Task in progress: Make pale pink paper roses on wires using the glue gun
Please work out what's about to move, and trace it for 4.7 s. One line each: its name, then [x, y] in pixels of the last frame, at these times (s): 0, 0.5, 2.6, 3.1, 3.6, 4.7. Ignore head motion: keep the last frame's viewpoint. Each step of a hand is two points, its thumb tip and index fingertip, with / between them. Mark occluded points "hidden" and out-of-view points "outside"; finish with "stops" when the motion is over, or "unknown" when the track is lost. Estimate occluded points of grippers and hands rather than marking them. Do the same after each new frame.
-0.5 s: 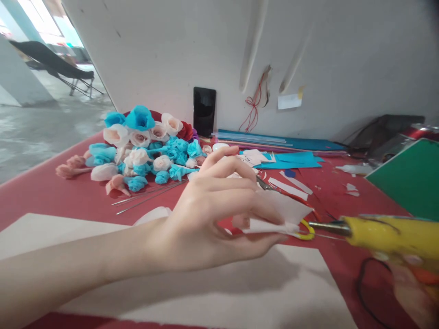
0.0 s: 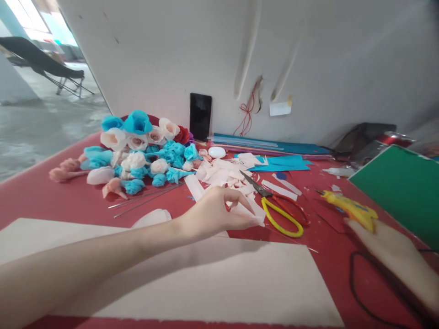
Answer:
pale pink paper rose on wire: [247, 210] [265, 209] [278, 239] [275, 237] [287, 220] [282, 211]
left hand: [264, 221]/[252, 220] [275, 226]/[265, 225] [270, 249]/[280, 262] [273, 245]/[308, 205] [277, 236]/[293, 199] [294, 241]/[285, 232]

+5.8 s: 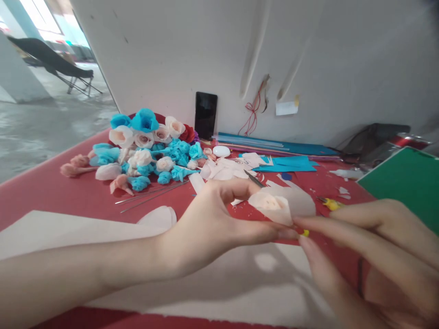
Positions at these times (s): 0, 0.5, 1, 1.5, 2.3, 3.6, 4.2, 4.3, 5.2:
pale pink paper rose on wire: [280, 206] [280, 201] [278, 196] [278, 197] [266, 199] [259, 189] [235, 148] [238, 153] [244, 170]
left hand: [292, 243]/[282, 223] [295, 228]/[283, 222] [296, 224]/[278, 216] [296, 232]/[276, 218] [285, 226]/[287, 213] [287, 214]/[283, 220] [257, 160]/[250, 167] [258, 167]/[249, 173] [263, 183]/[255, 188]

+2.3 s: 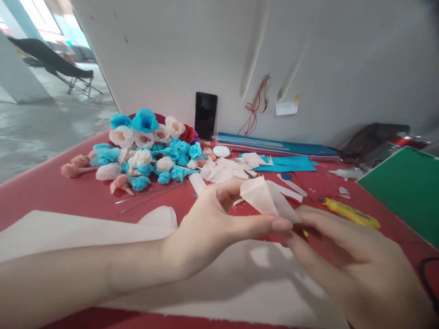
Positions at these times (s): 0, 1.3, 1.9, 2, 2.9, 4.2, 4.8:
pale pink paper rose on wire: [266, 198] [259, 189] [235, 148] [238, 153] [244, 170] [254, 191] [257, 200]
left hand: [285, 225]/[287, 212] [286, 213]/[283, 219] [257, 160]/[250, 167] [258, 166]/[249, 172] [263, 182]/[255, 187] [282, 214]/[276, 215] [288, 232]/[274, 206]
right hand: [284, 227]/[279, 234] [276, 229]/[264, 232] [283, 192]/[284, 207] [282, 192]/[285, 209] [278, 196]/[283, 202] [296, 216]/[273, 211] [282, 224]/[273, 233]

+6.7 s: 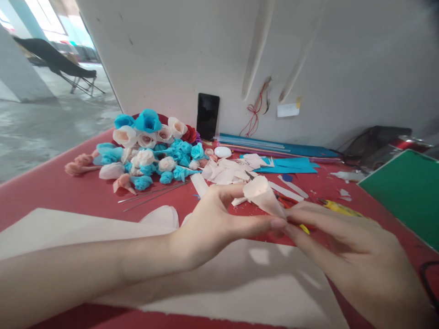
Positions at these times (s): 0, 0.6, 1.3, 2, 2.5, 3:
pale pink paper rose on wire: [263, 196] [261, 195] [259, 213] [257, 225] [254, 227] [253, 229]
left hand: [289, 224]/[290, 222] [289, 225]/[292, 223] [289, 234]/[280, 222] [278, 235]/[275, 237] [276, 234]/[274, 242] [269, 234]/[265, 238]
right hand: [288, 222]/[278, 224] [286, 221]/[278, 224] [298, 217]/[285, 223] [289, 228]/[283, 240] [279, 227]/[276, 235] [274, 232]/[272, 237]

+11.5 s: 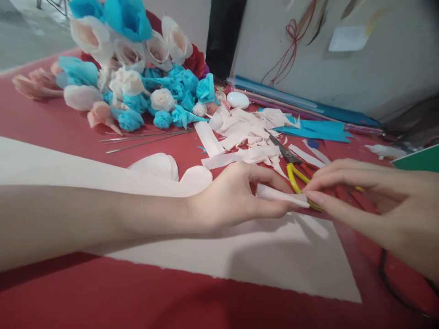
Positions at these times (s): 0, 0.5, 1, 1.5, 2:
pale pink paper rose on wire: [278, 195] [276, 194] [274, 191] [278, 188] [288, 185]
left hand: [291, 207]/[294, 206] [298, 205]/[293, 206] [300, 201]/[295, 201] [305, 200]/[297, 197] [328, 206]/[320, 185]
right hand: [310, 196]/[314, 196] [315, 199]/[319, 205] [309, 213]/[310, 212] unknown

